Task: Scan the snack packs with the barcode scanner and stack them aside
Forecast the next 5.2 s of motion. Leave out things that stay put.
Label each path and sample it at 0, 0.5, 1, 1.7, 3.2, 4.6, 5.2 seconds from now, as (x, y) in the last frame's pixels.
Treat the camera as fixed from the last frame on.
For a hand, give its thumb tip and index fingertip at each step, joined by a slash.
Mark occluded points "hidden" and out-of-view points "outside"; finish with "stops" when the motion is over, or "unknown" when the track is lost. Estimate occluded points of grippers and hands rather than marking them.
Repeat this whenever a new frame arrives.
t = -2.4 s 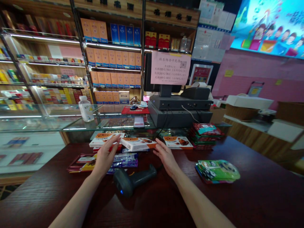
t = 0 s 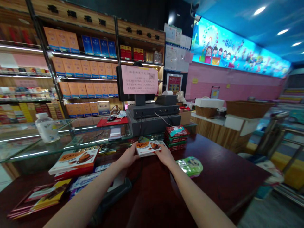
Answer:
white and orange Dove chocolate box: (75, 159) (75, 159) (75, 159) (75, 159) (75, 159) (76, 161) (108, 152)
left hand: (138, 157)/(138, 143) (142, 156)/(141, 144) (142, 154)/(143, 143) (138, 154)/(141, 143) (62, 167)/(67, 158) (42, 166)/(49, 162) (84, 161)/(85, 153)
right hand: (157, 151)/(155, 146) (156, 157)/(155, 148) (157, 157)/(156, 147) (157, 156)/(156, 147) (108, 162)/(107, 154) (93, 168)/(95, 152) (123, 159)/(123, 144)

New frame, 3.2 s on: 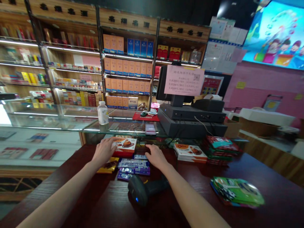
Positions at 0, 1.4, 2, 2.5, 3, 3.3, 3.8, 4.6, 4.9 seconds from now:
white and orange Dove chocolate box: (123, 143) (125, 144) (150, 144) (155, 145) (156, 150) (155, 150) (149, 152) stops
left hand: (115, 146)/(117, 140) (106, 141)/(108, 139) (133, 147)/(131, 139) (140, 153)/(138, 145) (141, 155)/(141, 150) (141, 155)/(142, 151) (142, 154)/(145, 151) (145, 157)/(144, 147) (140, 154)/(141, 148)
right hand: (147, 153)/(145, 146) (136, 154)/(137, 141) (164, 155)/(162, 141) (171, 154)/(171, 146) (173, 153)/(171, 149) (172, 153)/(169, 150) (168, 158)/(167, 147) (159, 158)/(158, 144) (161, 157)/(160, 144)

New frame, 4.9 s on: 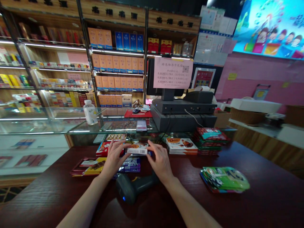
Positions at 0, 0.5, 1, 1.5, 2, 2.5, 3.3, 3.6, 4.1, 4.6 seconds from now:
dark gray handheld barcode scanner: (134, 187) (134, 187) (133, 187) (136, 185) (152, 168) (157, 164) (141, 181) (135, 186) (138, 185) (138, 185)
white and orange Dove chocolate box: (137, 149) (135, 147) (130, 146) (130, 147) (130, 147) (130, 147) (130, 147) (130, 147) (133, 147) (139, 149)
left hand: (129, 153)/(130, 146) (127, 151)/(128, 146) (123, 150)/(124, 145) (122, 150)/(123, 144) (122, 150)/(123, 144) (122, 150)/(123, 144) (122, 150)/(123, 144) (123, 151)/(125, 143) (122, 149)/(123, 143) (125, 149)/(126, 142)
right hand: (150, 153)/(148, 140) (147, 170)/(141, 157) (144, 202)/(135, 174) (143, 195)/(137, 173) (158, 178)/(153, 154) (163, 174)/(159, 150) (149, 191)/(142, 167) (143, 197)/(136, 173) (149, 172)/(145, 159) (159, 154)/(161, 145)

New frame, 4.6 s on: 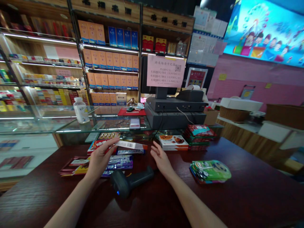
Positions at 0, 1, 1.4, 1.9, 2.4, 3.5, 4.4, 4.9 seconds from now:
white and orange Dove chocolate box: (131, 146) (137, 142) (136, 141) (135, 141) (136, 138) (164, 136) (170, 140) (173, 138)
right hand: (151, 150)/(153, 142) (155, 146)/(153, 140) (155, 147)/(154, 139) (151, 153)/(154, 138) (148, 156)/(148, 141) (173, 143)/(173, 138) (171, 152)/(171, 140) (173, 151)/(174, 140)

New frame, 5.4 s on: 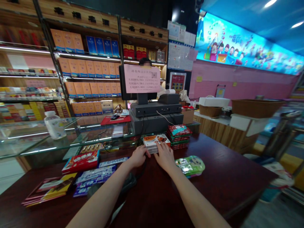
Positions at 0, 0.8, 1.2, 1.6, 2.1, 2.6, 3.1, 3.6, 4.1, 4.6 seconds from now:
red snack pack: (82, 160) (82, 160) (82, 160) (82, 160) (82, 160) (82, 161) (82, 160) (99, 157) (114, 153) (115, 151)
left hand: (142, 158)/(150, 157) (127, 158)/(136, 154) (108, 161)/(118, 153) (90, 166)/(100, 157) (76, 168)/(80, 160) (63, 167)/(64, 163) (61, 167)/(65, 161) (79, 159)/(83, 154) (98, 158)/(101, 151) (99, 160)/(100, 153)
right hand: (157, 153)/(157, 142) (146, 154)/(146, 143) (132, 156)/(131, 146) (117, 158)/(116, 148) (103, 163)/(102, 153) unknown

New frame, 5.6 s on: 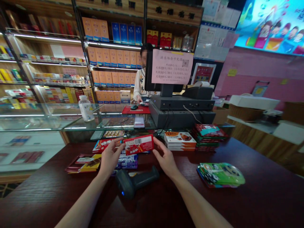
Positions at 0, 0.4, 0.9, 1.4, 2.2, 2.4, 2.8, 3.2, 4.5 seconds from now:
dark gray handheld barcode scanner: (133, 182) (133, 182) (133, 182) (133, 182) (133, 182) (133, 182) (132, 182) (134, 169) (138, 159)
red snack pack: (139, 144) (140, 146) (140, 145) (137, 145) (128, 144) (125, 143) (121, 143) stops
left hand: (125, 144)/(123, 139) (126, 145)/(124, 141) (129, 155)/(126, 140) (127, 154)/(123, 135) (119, 151)/(119, 136) (116, 150)/(115, 136) (113, 150)/(112, 135) stops
right hand: (155, 151)/(154, 138) (155, 152)/(153, 137) (154, 151)/(153, 138) (153, 152)/(153, 138) (149, 165)/(142, 149) (147, 192)/(136, 160) (146, 190)/(133, 163) (147, 176)/(137, 153) (149, 169)/(143, 145)

